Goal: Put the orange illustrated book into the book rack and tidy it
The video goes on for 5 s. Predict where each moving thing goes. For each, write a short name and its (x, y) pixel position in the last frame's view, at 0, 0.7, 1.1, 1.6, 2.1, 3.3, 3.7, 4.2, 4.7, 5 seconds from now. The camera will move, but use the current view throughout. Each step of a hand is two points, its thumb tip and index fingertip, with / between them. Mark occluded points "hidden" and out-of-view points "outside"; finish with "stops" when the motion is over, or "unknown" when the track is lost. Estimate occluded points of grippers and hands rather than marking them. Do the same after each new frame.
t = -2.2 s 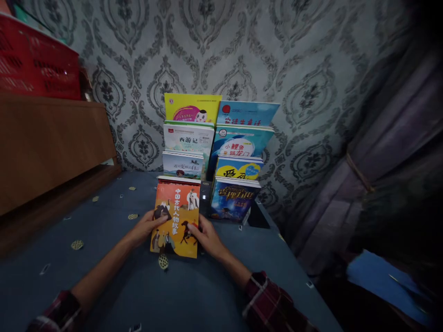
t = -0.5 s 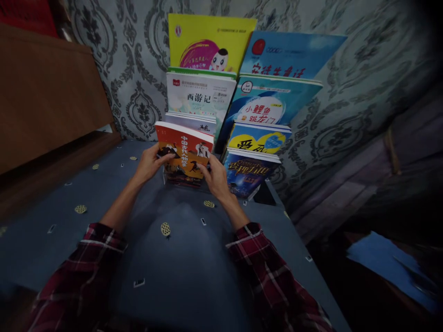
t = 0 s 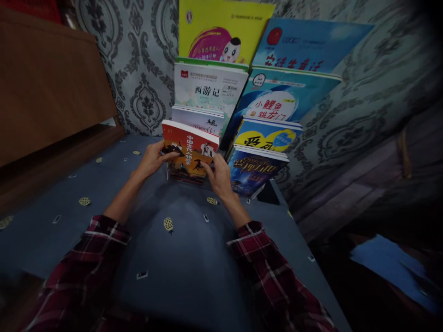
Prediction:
left hand: (178, 153)/(176, 146) (181, 155)/(178, 148) (179, 160)/(176, 156) (178, 157)/(173, 152) (179, 154)/(170, 131) (179, 148)/(172, 133) (178, 147)/(176, 137) (178, 146)/(176, 137) (175, 145)/(176, 137) (174, 143)/(176, 135)
right hand: (202, 161)/(202, 156) (204, 158)/(206, 157) (201, 161)/(203, 161) (202, 160)/(204, 165) (203, 162)/(205, 164) (208, 160)/(208, 151) (209, 163)/(210, 152) (209, 163)/(209, 152) (209, 156)/(215, 143) (208, 151)/(214, 140)

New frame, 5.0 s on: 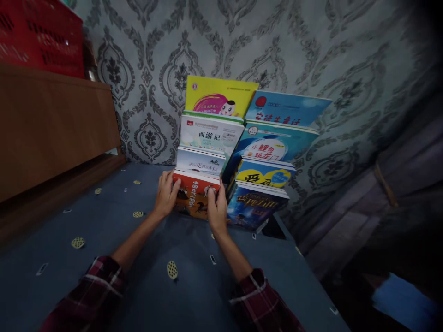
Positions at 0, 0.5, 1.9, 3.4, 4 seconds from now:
left hand: (178, 179)/(180, 170) (178, 179)/(179, 168) (178, 186)/(178, 177) (182, 181)/(180, 168) (178, 172)/(174, 158)
right hand: (211, 188)/(216, 175) (209, 189)/(209, 185) (203, 204)/(208, 200) (201, 188)/(206, 172) (209, 179)/(219, 166)

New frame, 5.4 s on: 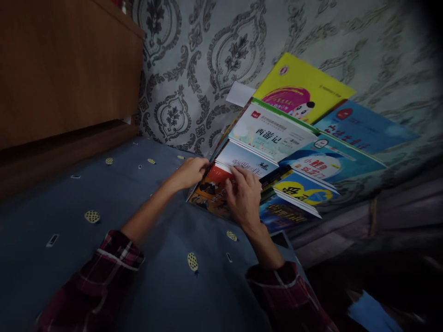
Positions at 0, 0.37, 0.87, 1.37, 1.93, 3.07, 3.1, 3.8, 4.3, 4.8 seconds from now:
orange illustrated book stack: (215, 191) (213, 191) (226, 191) (225, 190) (226, 191) (224, 192) stops
left hand: (202, 169)/(212, 170) (203, 173)/(210, 177) (208, 176)/(209, 174) (207, 175)/(208, 175) (208, 176)/(208, 177) (203, 171)/(214, 168) (204, 172)/(215, 170) (204, 177)/(216, 176) (202, 174)/(213, 170) (195, 164)/(203, 157)
right hand: (228, 180)/(227, 168) (227, 179)/(224, 165) (237, 209)/(253, 196) unknown

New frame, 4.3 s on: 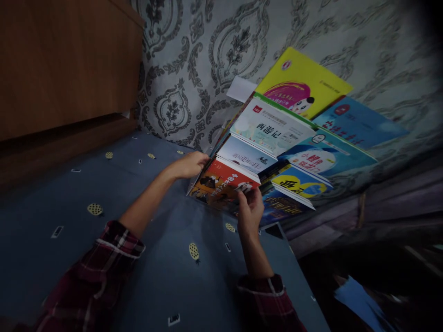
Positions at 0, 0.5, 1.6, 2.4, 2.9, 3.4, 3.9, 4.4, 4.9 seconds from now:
left hand: (203, 168)/(214, 164) (196, 158)/(204, 151) (279, 211)/(272, 185) (301, 179)/(303, 154) (326, 130)/(336, 105) (352, 91)/(345, 81) (280, 279)/(285, 281) (264, 294)/(268, 291) (251, 258)/(259, 249)
right hand: (240, 190)/(247, 179) (241, 218)/(246, 204) (296, 242)/(295, 227) (337, 195)/(329, 182) (377, 202)/(377, 184) (330, 221)/(326, 207) (285, 236)/(295, 227) (272, 242)/(283, 234) (271, 243)/(274, 229)

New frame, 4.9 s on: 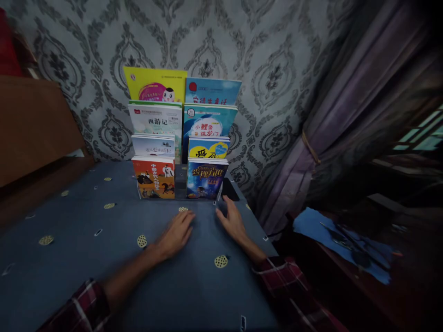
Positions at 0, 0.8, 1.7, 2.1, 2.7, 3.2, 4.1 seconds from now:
left hand: (191, 225)/(198, 215) (196, 174)/(187, 158) (195, 176)/(188, 158) (199, 159)/(187, 145) (197, 153)/(189, 133) (197, 147)/(189, 128) (195, 119)/(203, 99)
right hand: (217, 208)/(221, 196) (228, 163)/(226, 158) (226, 164)/(226, 159) (229, 152)/(228, 148) (227, 144)/(227, 139) (227, 138)/(228, 133) (217, 118)/(217, 105)

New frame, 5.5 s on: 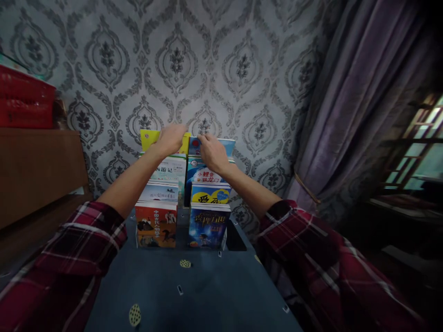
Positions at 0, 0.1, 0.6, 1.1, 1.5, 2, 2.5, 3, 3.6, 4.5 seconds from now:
left hand: (179, 137)/(187, 134) (178, 137)/(186, 135) (180, 135)/(185, 135) (178, 135)/(184, 134) (180, 135)/(184, 134) (185, 134)/(184, 136) (184, 132)/(185, 135) (181, 134)/(181, 137) (181, 134)/(181, 135) (139, 132)/(147, 135)
right hand: (203, 145)/(196, 139) (204, 145)/(197, 139) (207, 144)/(197, 139) (205, 144)/(197, 139) (205, 145)/(197, 139) (203, 148)/(198, 138) (203, 148)/(198, 139) (193, 142)/(189, 132) (195, 141)/(187, 129) (192, 136)/(186, 128)

